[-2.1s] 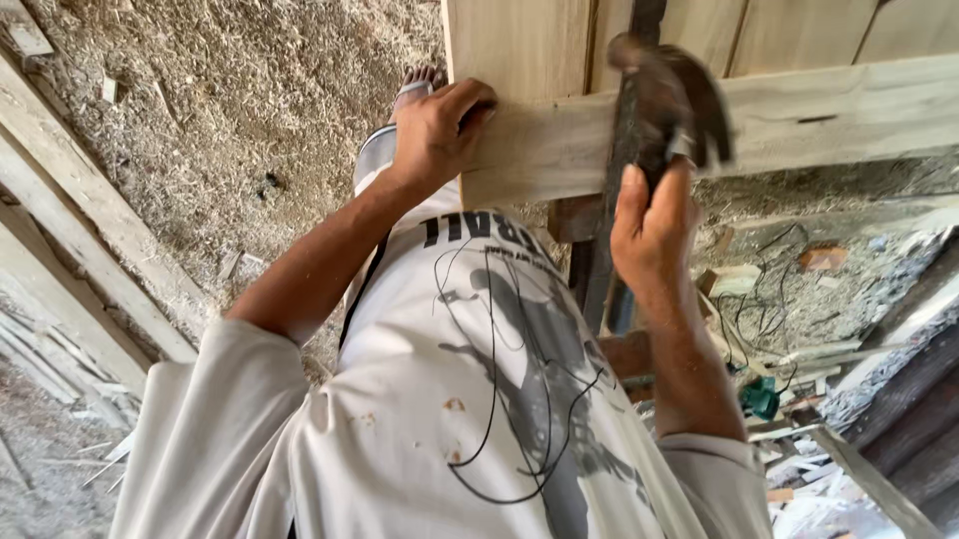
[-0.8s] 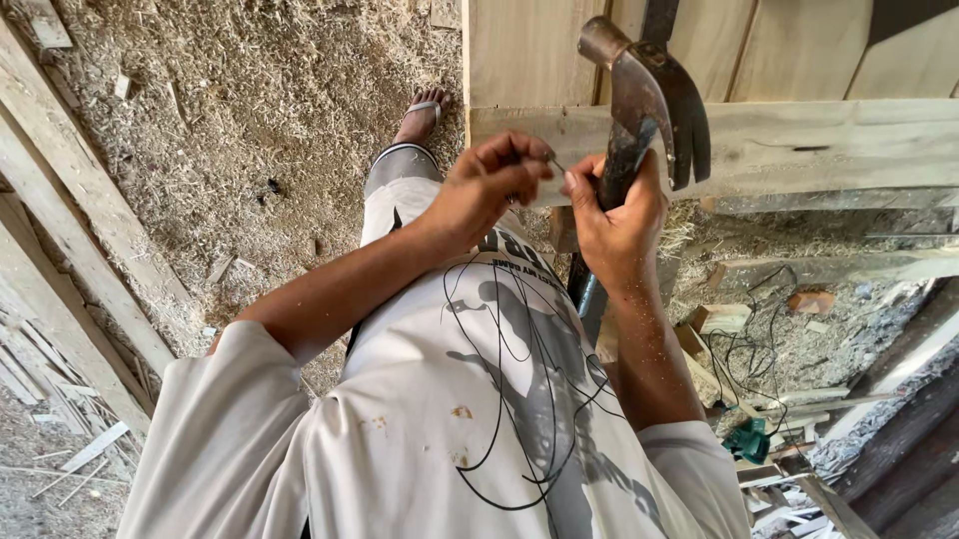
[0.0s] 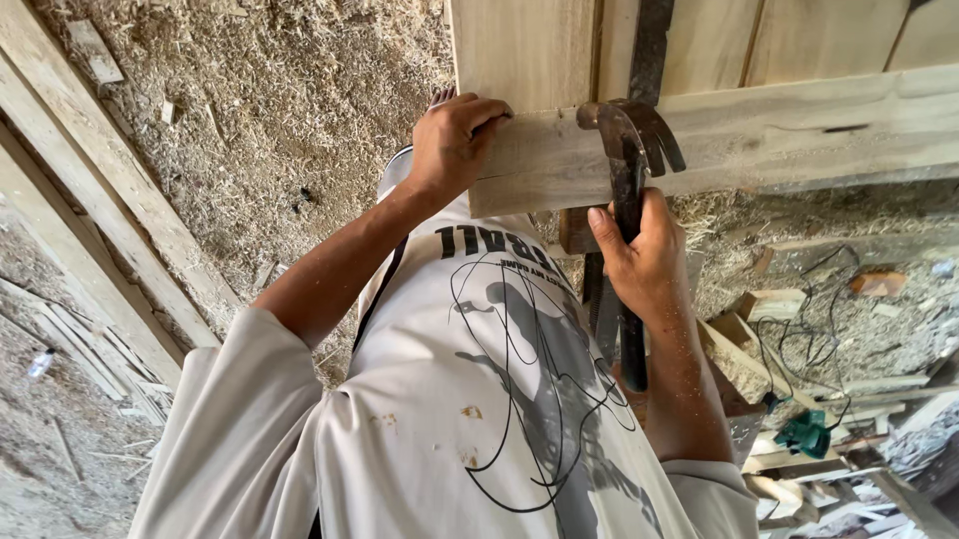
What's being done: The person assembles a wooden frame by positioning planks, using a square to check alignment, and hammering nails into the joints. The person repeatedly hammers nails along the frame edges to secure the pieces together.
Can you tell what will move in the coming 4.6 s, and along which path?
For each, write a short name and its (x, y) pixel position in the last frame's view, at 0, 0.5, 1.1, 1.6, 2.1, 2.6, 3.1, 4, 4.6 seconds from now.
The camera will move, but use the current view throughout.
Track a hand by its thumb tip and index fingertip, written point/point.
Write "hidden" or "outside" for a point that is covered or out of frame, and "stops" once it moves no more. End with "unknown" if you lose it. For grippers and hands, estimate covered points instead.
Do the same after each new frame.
claw hammer with black handle: (626, 180) (620, 168) (604, 156) (586, 167) (592, 170) (589, 182) (613, 175) (625, 155) (643, 168)
small metal nail: (511, 118) (514, 126) (529, 132) (526, 137) hidden hidden hidden hidden hidden
small metal nail: hidden hidden hidden hidden hidden hidden hidden (580, 194) (554, 119)
left hand: (498, 118)/(506, 112) (505, 131)/(508, 123) (516, 141)/(524, 126) (463, 139)/(469, 130) (447, 163)/(467, 147) (441, 144)/(448, 139) (444, 135)/(443, 133) (573, 184)/(568, 186) (540, 114)/(548, 110)
right hand: (594, 211)/(615, 211) (600, 201)/(610, 184) (590, 180)/(606, 179) (588, 175)/(609, 181) (593, 185)/(613, 185) (592, 193)/(609, 177) (607, 207)/(619, 197) (581, 203)/(601, 188) (595, 205)/(613, 206)

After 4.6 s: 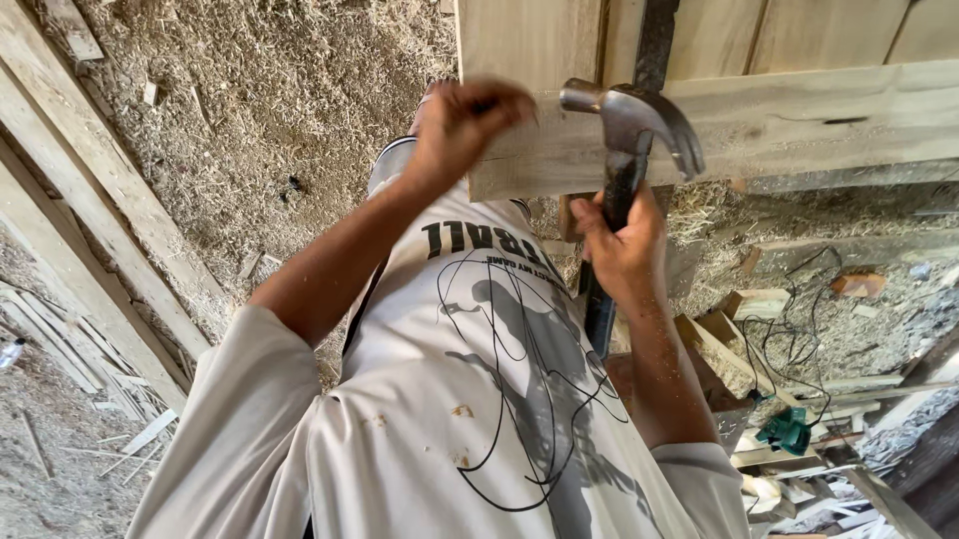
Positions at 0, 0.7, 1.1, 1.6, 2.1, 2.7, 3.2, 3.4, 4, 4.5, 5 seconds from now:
claw hammer with black handle: (625, 168) (628, 200) (642, 184) (591, 170) (606, 164) (753, 117) (720, 141) (636, 165) (624, 181) (629, 193) (617, 212)
left hand: (524, 112)/(532, 108) (522, 102)/(523, 98) (520, 113)/(522, 107) (528, 134)/(528, 124) (527, 140)/(532, 129) (506, 132)/(513, 126) (411, 148)/(422, 141) (414, 150)/(427, 136) (414, 130)/(426, 119) (420, 123)/(434, 105) (439, 127)/(440, 130)
right hand: (577, 204)/(596, 205) (587, 233)/(604, 238) (606, 213)/(620, 217) (580, 186)/(601, 184) (595, 191)/(611, 186) (694, 168)/(706, 161) (676, 193)/(684, 187) (614, 206)/(629, 196) (613, 208)/(631, 194) (604, 218)/(626, 203) (589, 227)/(606, 208)

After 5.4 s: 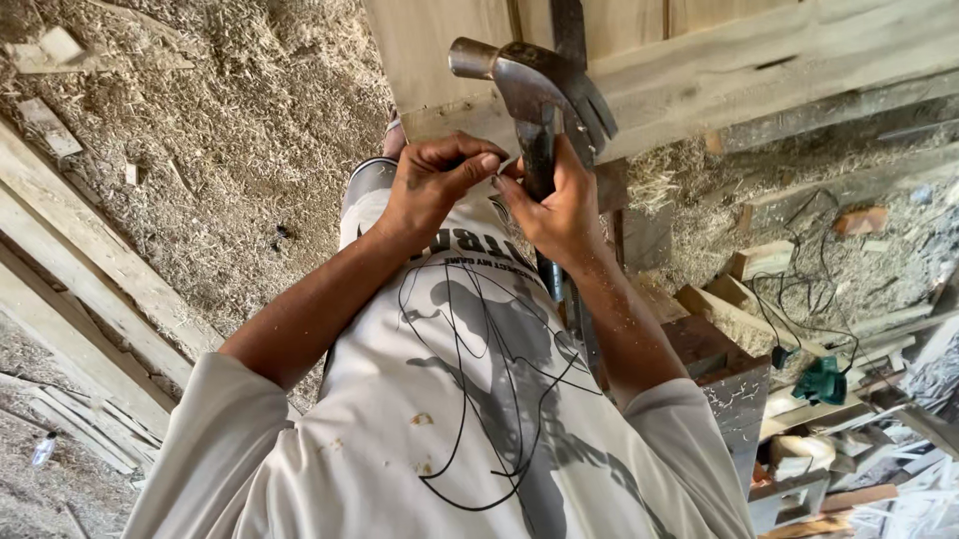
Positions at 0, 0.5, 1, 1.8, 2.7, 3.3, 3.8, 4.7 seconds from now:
claw hammer with black handle: (536, 142) (577, 154) (610, 148) (575, 133) (689, 120) (652, 160) (566, 164) (573, 187)
small metal nail: (505, 165) (487, 147) (487, 106) (489, 114) hidden hidden hidden hidden
left hand: (491, 163)/(500, 158) (483, 147)/(485, 139) (482, 108)/(483, 103) (481, 124)/(482, 114) (345, 131)/(350, 114) (348, 117)/(358, 109) (343, 104)/(349, 110) (424, 121)/(427, 114)
right hand: (502, 180)/(523, 160) (546, 181)/(564, 177) (586, 175)/(600, 172) (558, 176)/(577, 169) (606, 164)/(617, 158) (573, 194)/(582, 199) (553, 199)/(569, 190) (558, 211)/(575, 207)

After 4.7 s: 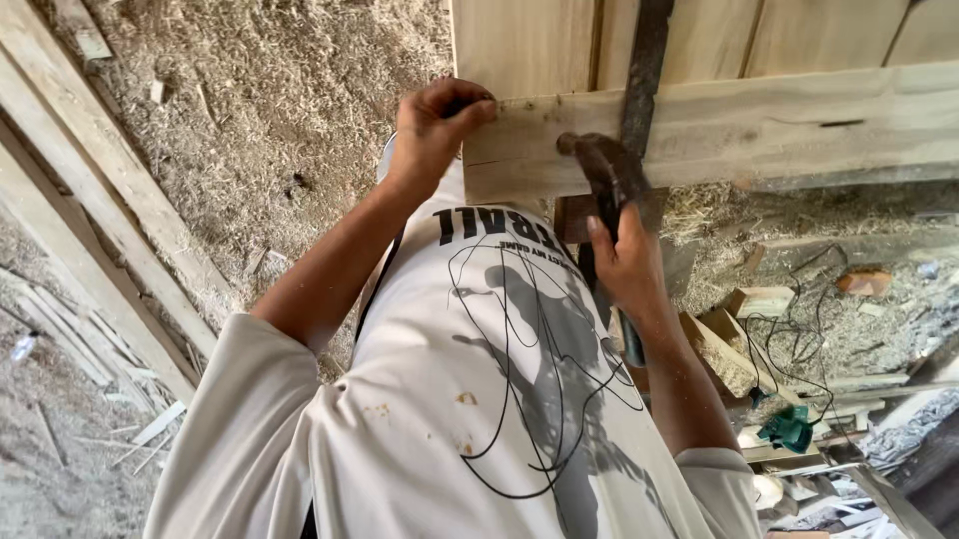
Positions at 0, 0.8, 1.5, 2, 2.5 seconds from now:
claw hammer with black handle: (611, 198) (625, 162) (596, 156) (608, 147) (601, 144)
left hand: (483, 102)/(487, 95) (509, 115)/(511, 106) (517, 123)/(521, 110) (491, 119)/(489, 103) (396, 108)/(409, 117)
right hand: (592, 218)/(609, 217) (599, 200)/(611, 183) (583, 183)/(605, 165) (598, 177)/(615, 174) (595, 178)/(615, 165)

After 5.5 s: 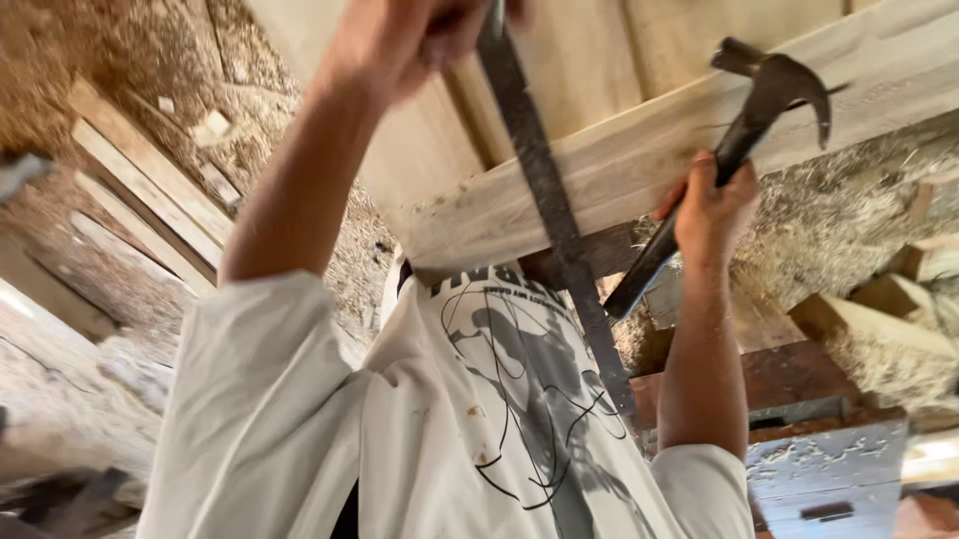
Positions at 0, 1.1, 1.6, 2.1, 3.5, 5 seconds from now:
claw hammer with black handle: (737, 147) (585, 195) (574, 181) (597, 206) (576, 224) (563, 202)
left hand: (495, 0)/(500, 2) (511, 153)/(501, 135) (512, 154)/(511, 143) (514, 159)/(512, 146) (488, 155)/(486, 142) (497, 157)/(500, 143)
right hand: (698, 157)/(693, 162) (566, 253)/(597, 250) (576, 249)/(605, 237) (559, 275)/(589, 262) (559, 268)/(573, 263) (551, 253)/(571, 249)

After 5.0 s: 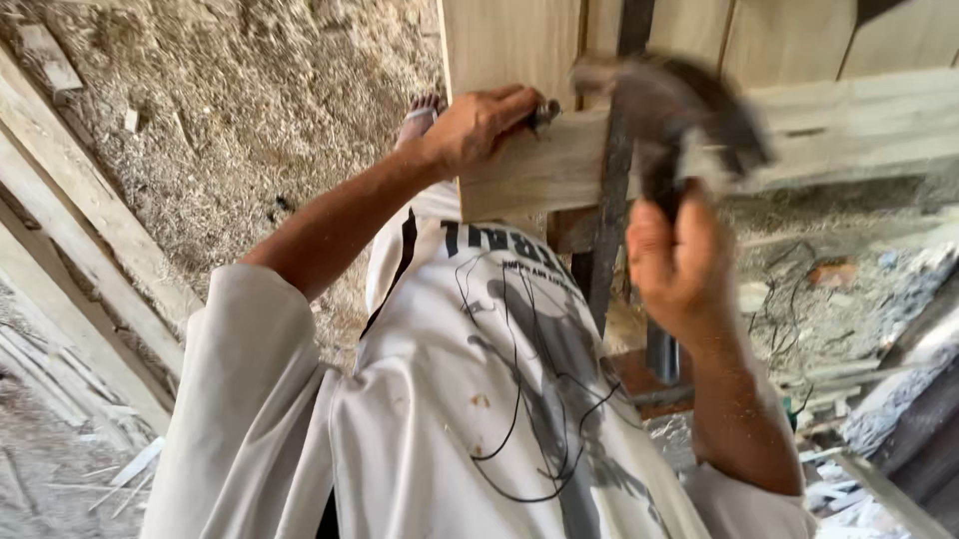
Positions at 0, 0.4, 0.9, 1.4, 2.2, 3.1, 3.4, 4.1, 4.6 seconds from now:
claw hammer with black handle: (664, 165) (728, 217) (688, 194) (668, 188) (631, 145) (731, 228) (736, 261) (687, 245) (705, 236)
dark metal nail punch: (542, 114) (537, 101) (487, 59) (509, 99) (517, 109) (487, 107) (463, 80) (523, 124) (527, 134)
left hand: (533, 121)/(545, 107) (525, 116)/(538, 100) (490, 83)/(487, 72) (502, 116)/(503, 103) (506, 117)/(515, 105) (482, 123)/(484, 113) (459, 98)/(472, 81) (508, 141)/(519, 120) (517, 150)/(529, 124)
right hand: (640, 210)/(647, 213) (698, 243)/(685, 240) (665, 236)/(652, 232) (645, 229)/(641, 232) (628, 199)/(635, 207) (699, 263)/(680, 263) (708, 293)/(684, 292) (664, 275)/(650, 275) (671, 268)/(662, 266)

